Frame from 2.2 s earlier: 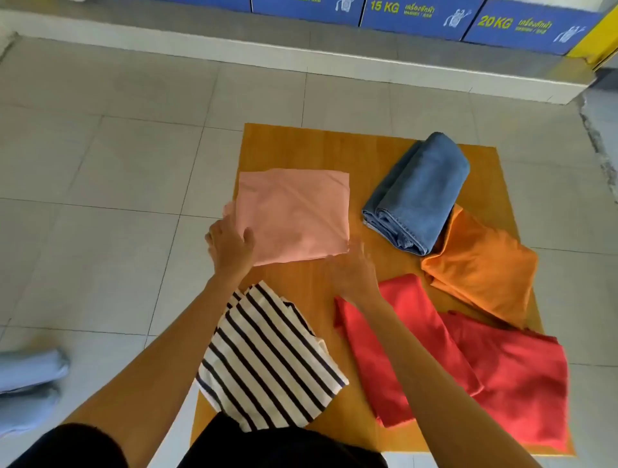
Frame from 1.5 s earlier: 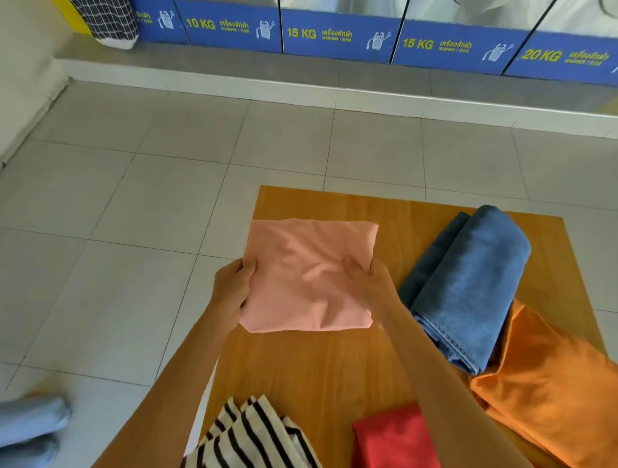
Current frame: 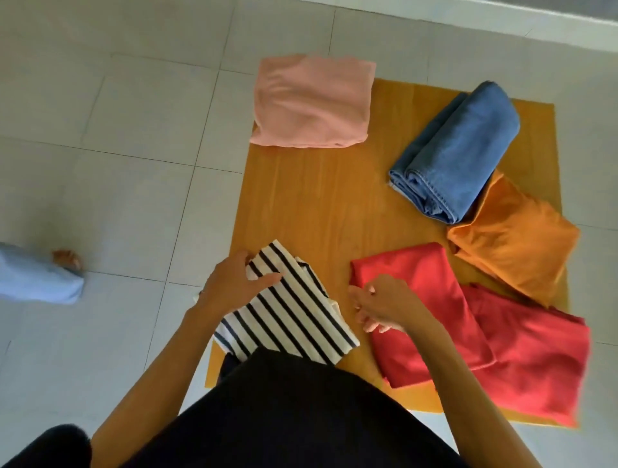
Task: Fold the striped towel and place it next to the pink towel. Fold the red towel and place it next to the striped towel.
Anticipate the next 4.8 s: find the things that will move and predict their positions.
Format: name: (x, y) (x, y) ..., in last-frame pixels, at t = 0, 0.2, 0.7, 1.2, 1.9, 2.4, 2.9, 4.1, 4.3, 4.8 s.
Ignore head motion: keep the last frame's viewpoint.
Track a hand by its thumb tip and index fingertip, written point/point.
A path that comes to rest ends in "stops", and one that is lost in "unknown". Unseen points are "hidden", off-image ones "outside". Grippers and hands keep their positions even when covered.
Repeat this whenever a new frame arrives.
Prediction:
black and white striped towel: (282, 314) (281, 311) (283, 294) (293, 192) (303, 191) (303, 183) stops
red folded towel: (425, 311) (425, 311) (425, 311) (425, 311) (425, 311) (425, 311) (376, 336) (288, 271) stops
left hand: (280, 271)/(256, 255) (278, 268)/(262, 258) (244, 254)/(242, 257) (252, 159)/(246, 166) (243, 173)/(249, 187) (398, 240)/(401, 226) (362, 290)/(343, 286) (240, 246)/(233, 251) (237, 256)/(224, 249) (343, 283)/(348, 271)
right hand: (350, 289)/(358, 313) (332, 343)/(356, 340) (323, 278)/(339, 274) (341, 165)/(346, 172) (365, 186)/(371, 180) (423, 307)/(425, 297) (417, 330)/(416, 345) (330, 245)/(339, 250) (337, 252)/(343, 249) (391, 281)/(388, 277)

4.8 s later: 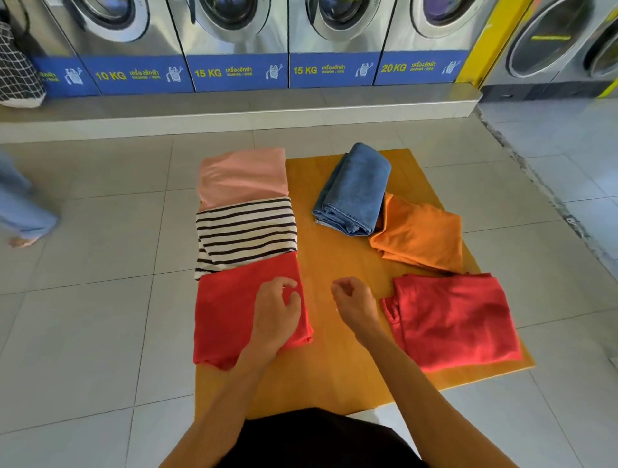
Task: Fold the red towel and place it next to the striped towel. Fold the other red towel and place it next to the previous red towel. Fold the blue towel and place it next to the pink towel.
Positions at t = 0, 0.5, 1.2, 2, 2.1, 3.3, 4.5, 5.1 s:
red folded towel: (454, 320) (454, 320) (427, 341) (265, 414) (262, 411) (257, 403) (267, 315) (267, 315)
blue folded denim cloth: (353, 190) (353, 190) (353, 190) (353, 190) (353, 190) (353, 190) (357, 189) (336, 163)
left hand: (295, 292)/(296, 283) (392, 312)/(391, 318) (409, 319)/(386, 324) (214, 396)/(210, 406) (211, 389)/(208, 403) (199, 371)/(176, 358) (358, 210)/(336, 211) (299, 169)/(297, 175)
right hand: (335, 284)/(333, 284) (472, 295)/(467, 287) (451, 315)/(444, 317) (295, 369)/(301, 354) (294, 361)/(304, 348) (298, 345)/(309, 340) (394, 189)/(394, 181) (337, 173)/(338, 152)

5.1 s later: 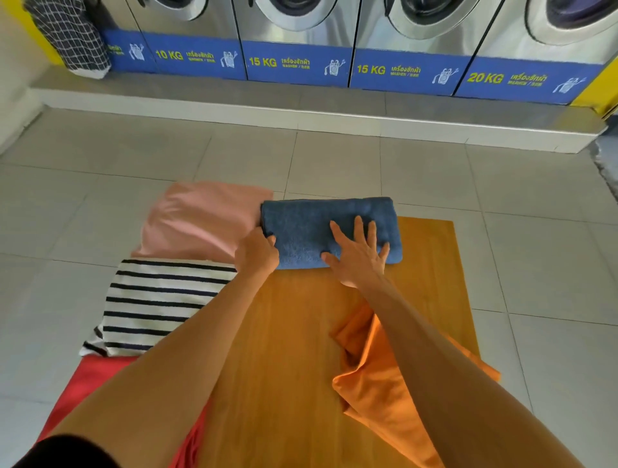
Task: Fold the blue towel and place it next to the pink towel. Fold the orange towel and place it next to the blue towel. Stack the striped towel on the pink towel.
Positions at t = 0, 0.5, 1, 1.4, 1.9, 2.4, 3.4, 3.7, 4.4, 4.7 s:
black and white striped towel: (162, 307) (162, 307) (162, 307) (162, 307) (162, 307) (162, 307) (168, 311) (132, 295) (188, 208) (177, 209)
orange folded towel: (406, 381) (406, 381) (412, 390) (416, 394) (345, 390) (313, 316) stops
left hand: (269, 235)/(267, 241) (286, 275)/(260, 243) (364, 332)/(342, 307) (374, 366)/(353, 358) (288, 364)/(277, 365) (254, 305)/(258, 315) (143, 283)/(125, 299) (119, 258)/(126, 276) (175, 190)/(167, 200) (174, 189)/(170, 202)
right hand: (323, 251)/(335, 219) (319, 248)/(333, 217) (369, 277)/(372, 260) (474, 390)/(491, 403) (388, 363)/(396, 381) (363, 295)/(364, 299) (195, 306)/(204, 306) (183, 280)/(186, 272) (240, 204)/(256, 185) (239, 205)/(240, 181)

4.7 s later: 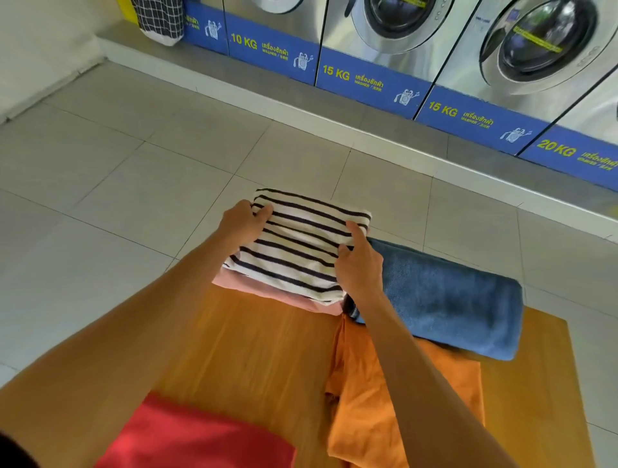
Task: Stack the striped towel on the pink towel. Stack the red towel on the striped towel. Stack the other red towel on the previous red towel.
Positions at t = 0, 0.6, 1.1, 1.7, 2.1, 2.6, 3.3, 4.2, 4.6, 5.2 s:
black and white striped towel: (299, 246) (278, 287) stops
red folded towel: (193, 444) (193, 444) (205, 444) (250, 417) (242, 357) (303, 238) (302, 238) (284, 277) stops
left hand: (269, 204)/(255, 215) (166, 355)/(154, 333) (128, 457)/outside (172, 403)/(184, 422) (179, 314)/(191, 332) (255, 190)/(251, 208) (242, 196)/(234, 208) outside outside outside
right hand: (345, 246)/(350, 217) (332, 364)/(326, 363) outside (298, 434)/(306, 402) (304, 354)/(311, 333) (355, 232)/(358, 236) (354, 236)/(358, 241) outside outside outside

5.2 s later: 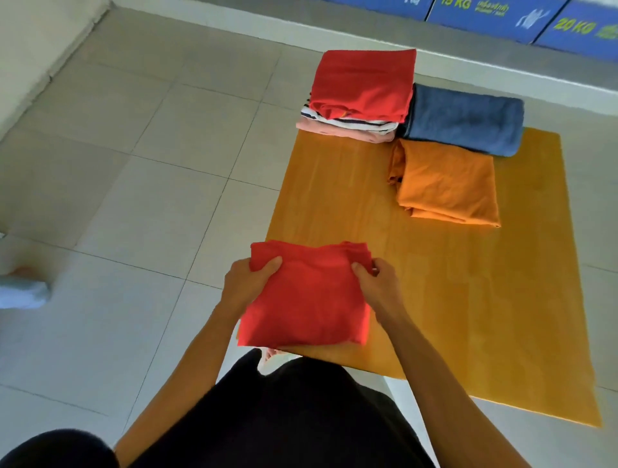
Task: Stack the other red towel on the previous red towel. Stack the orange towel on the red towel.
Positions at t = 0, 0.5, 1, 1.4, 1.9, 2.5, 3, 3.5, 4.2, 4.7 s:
red folded towel: (306, 294) (306, 287) (349, 124) (374, 29) (371, 53) (387, 32) (404, 10) stops
orange folded towel: (445, 183) (445, 183) (445, 183) (445, 183) (445, 183) (445, 183) (440, 181) (405, 200) (373, 34) (361, 67)
left hand: (280, 256)/(268, 264) (274, 254)/(260, 260) (303, 103)/(298, 120) (333, 1)/(326, 22) (330, 39)/(320, 56) (325, 58)/(313, 59) (413, 132)/(404, 156) (386, 151)/(374, 166) outside (327, 28)/(313, 49)
right hand: (356, 261)/(359, 268) (360, 264)/(361, 276) (400, 120)/(394, 138) (420, 22)/(413, 39) (410, 60)/(405, 74) (429, 79)/(427, 84) (471, 166)/(491, 181) (440, 182)/(436, 189) (418, 9)/(415, 17) (408, 52)/(405, 63)

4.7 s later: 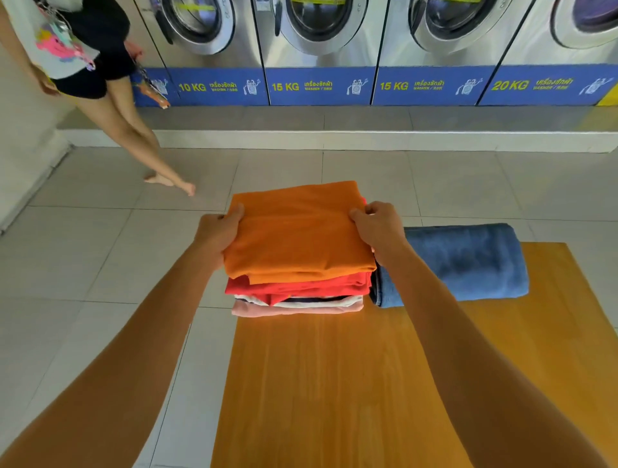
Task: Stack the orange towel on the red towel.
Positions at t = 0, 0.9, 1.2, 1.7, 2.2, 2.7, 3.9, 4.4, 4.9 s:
left hand: (245, 203)/(237, 219) (317, 212)/(310, 192) (348, 243)/(333, 207) (348, 247)/(333, 209) (361, 187)/(355, 192) (363, 190)/(353, 185) (232, 240)/(234, 252) (244, 240)/(238, 253) (248, 211)/(242, 215)
right hand: (353, 210)/(353, 217) (351, 191)/(360, 210) (351, 186)/(354, 197) (365, 193)/(363, 205) (361, 256)/(359, 280) (367, 265)/(372, 289) (250, 246)/(268, 206) (257, 240)/(270, 205) (259, 234)/(270, 207)

